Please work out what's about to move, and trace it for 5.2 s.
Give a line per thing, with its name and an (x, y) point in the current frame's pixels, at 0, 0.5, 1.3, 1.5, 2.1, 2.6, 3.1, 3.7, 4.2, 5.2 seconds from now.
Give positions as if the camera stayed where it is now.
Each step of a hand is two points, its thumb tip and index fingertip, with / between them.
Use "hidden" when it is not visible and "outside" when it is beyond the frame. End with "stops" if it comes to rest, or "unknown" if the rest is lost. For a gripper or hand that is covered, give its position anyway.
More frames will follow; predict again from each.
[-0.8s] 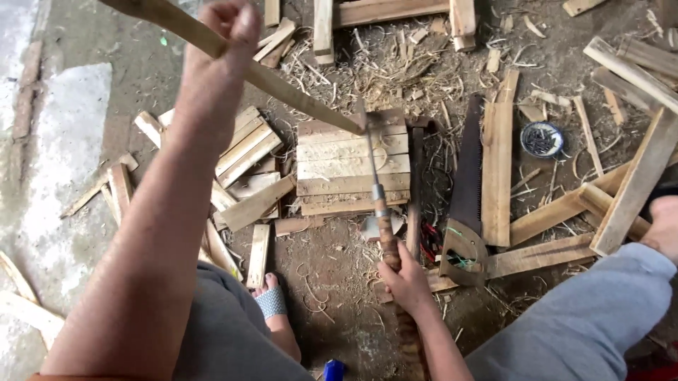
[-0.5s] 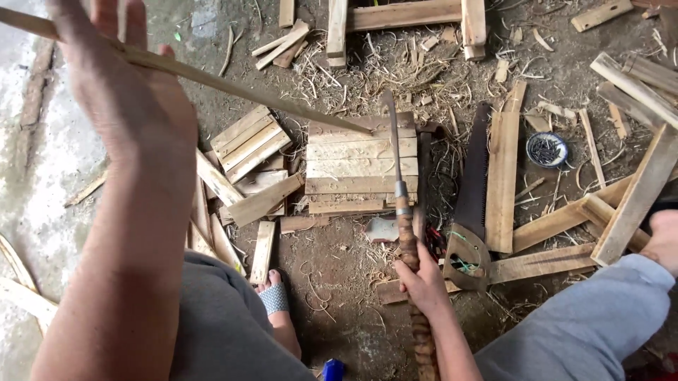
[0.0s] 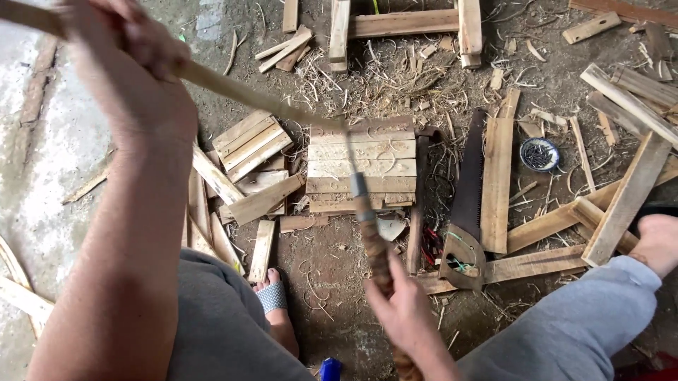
long thin wooden strip: (191, 70) (222, 79) (223, 82) stops
long knife with wooden handle: (372, 238) (358, 226) (368, 230) (348, 236) (358, 237) (373, 234) (377, 231) (378, 226) (377, 227) (346, 231)
left hand: outside/(133, 25) outside/(179, 59) outside/(169, 62) outside/(170, 57) outside/(163, 54) outside/(160, 60) outside/(160, 59) (137, 3)/(148, 48) outside/(157, 59) outside/(161, 64)
right hand: (367, 284)/(380, 249) (359, 294)/(380, 250) (364, 282)/(384, 248) (350, 306)/(369, 261) (361, 288)/(374, 252) (373, 276)/(382, 239) (372, 272)/(385, 241) (375, 263)/(388, 234) (374, 265)/(387, 238) (348, 298)/(365, 250)

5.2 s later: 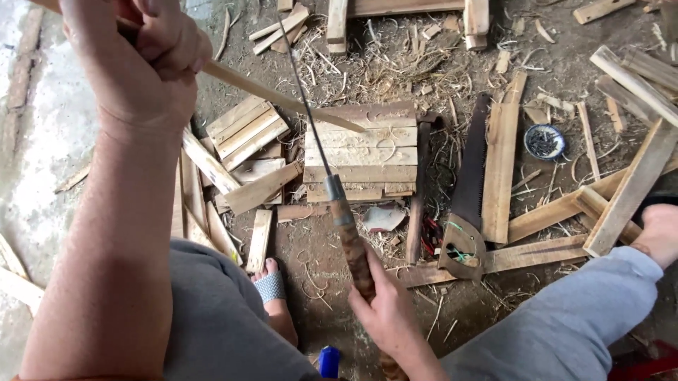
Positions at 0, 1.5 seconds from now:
left hand: outside/(138, 46) outside/(151, 30)
right hand: (346, 290)/(363, 241) (356, 277)/(373, 239)

